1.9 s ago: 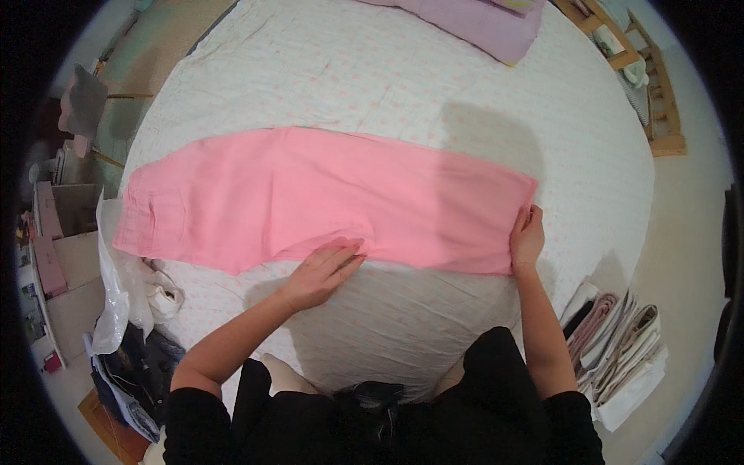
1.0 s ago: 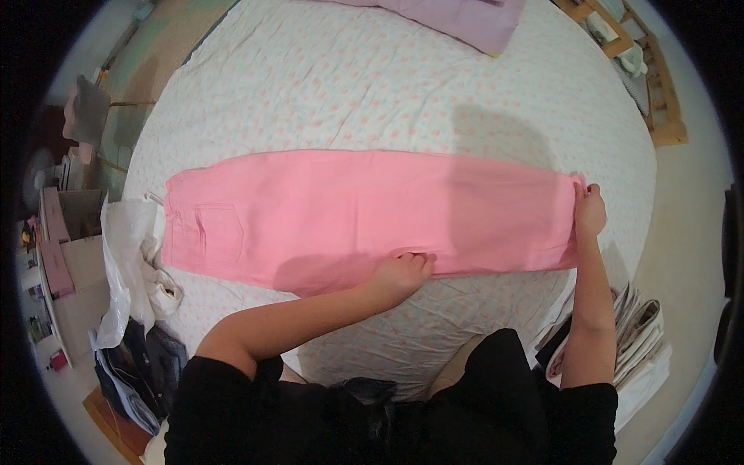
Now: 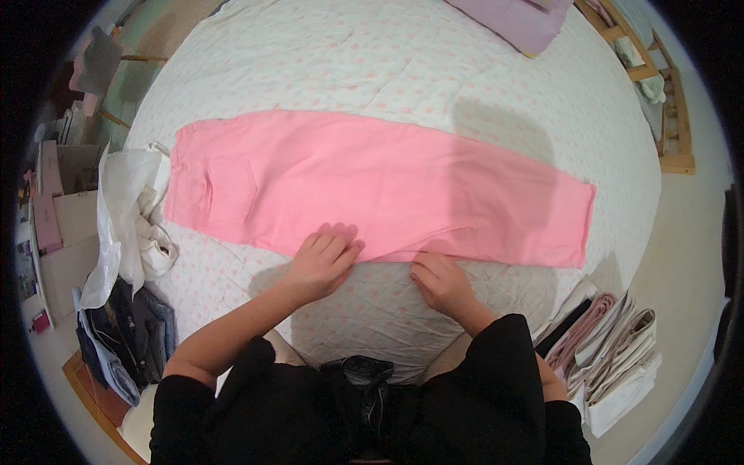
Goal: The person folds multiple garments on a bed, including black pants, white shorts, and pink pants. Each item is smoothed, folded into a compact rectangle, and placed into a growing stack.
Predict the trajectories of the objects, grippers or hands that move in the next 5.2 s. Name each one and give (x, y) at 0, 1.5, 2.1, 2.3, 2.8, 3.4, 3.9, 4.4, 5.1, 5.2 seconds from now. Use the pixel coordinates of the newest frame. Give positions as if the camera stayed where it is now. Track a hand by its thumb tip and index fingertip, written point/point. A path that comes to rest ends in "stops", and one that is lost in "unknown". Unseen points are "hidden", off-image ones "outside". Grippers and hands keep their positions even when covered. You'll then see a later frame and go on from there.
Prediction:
pink pants: (378, 188) (373, 186) (352, 188) (351, 186) (354, 189) (359, 187) (355, 190) (390, 191) (385, 193) (384, 193)
left hand: (347, 267)/(361, 241) (258, 232)/(277, 262) (249, 212)/(268, 215) (242, 208)/(263, 209) (219, 201)/(235, 200) (218, 201)/(235, 199) (205, 195)/(219, 192) (362, 278)/(379, 250) (306, 149)/(310, 120) (310, 140)/(317, 115)
right hand: (417, 277)/(416, 263) (326, 251)/(322, 248) (328, 254)/(330, 226) (332, 248)/(333, 223) (331, 275)/(333, 257) (371, 251)/(362, 249) (366, 264)/(365, 275) (362, 259)/(354, 274) stops

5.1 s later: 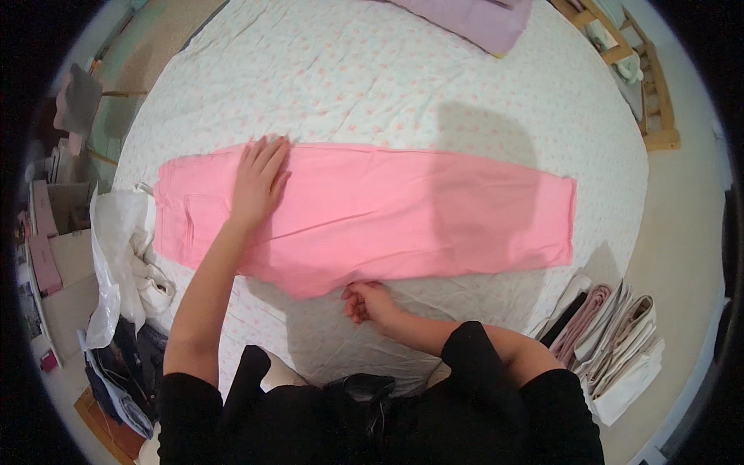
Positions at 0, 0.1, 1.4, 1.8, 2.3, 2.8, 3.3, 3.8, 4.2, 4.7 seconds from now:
pink pants: (366, 214) (365, 214) (370, 213) (345, 213) (327, 212) (324, 213) (323, 207) (323, 208) (313, 192) (324, 206)
left hand: (285, 179)/(285, 150) (288, 169)/(291, 144) (339, 228)/(347, 193) (257, 198)/(248, 166) (177, 195)/(156, 189) (182, 168)/(173, 167) (191, 171)/(181, 147) (190, 260)/(164, 246) (178, 231)/(190, 227) (186, 216)/(192, 221)
right hand: (349, 284)/(344, 297) (350, 285)/(344, 296) (335, 296)/(334, 306) (393, 206)/(396, 171) (403, 204)/(401, 170) unknown

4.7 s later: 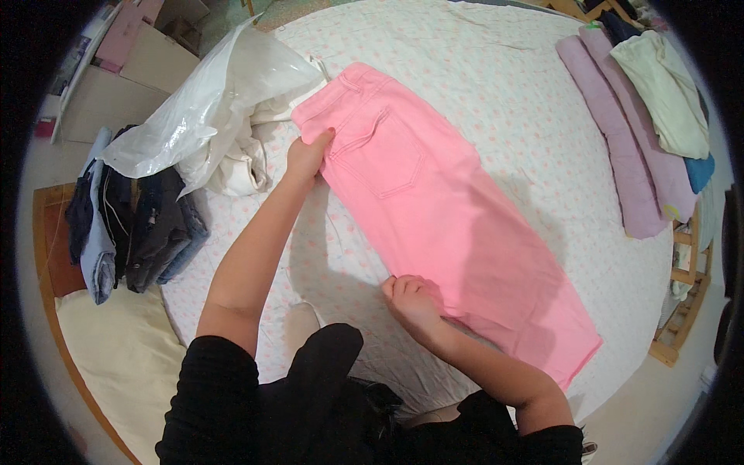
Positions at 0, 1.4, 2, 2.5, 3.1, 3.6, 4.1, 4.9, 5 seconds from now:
pink pants: (451, 232) (460, 251) (460, 251) (460, 251) (460, 251) (460, 251) (460, 251) (470, 262) (468, 263)
left hand: (333, 131)/(325, 138) (449, 222)/(468, 193) (443, 281)/(471, 257) (436, 266)/(464, 236) (437, 265)/(465, 236) (439, 321)/(475, 293) (414, 312)/(458, 277) (407, 151)/(428, 119) (377, 134)/(403, 103)
right hand: (403, 289)/(403, 278) (455, 239)/(473, 206) (462, 310)/(477, 275) (447, 325)/(460, 296) (464, 336)/(471, 315) (443, 335)/(459, 306) (525, 356)/(547, 349) (568, 322)/(580, 309) (570, 334)/(580, 318)

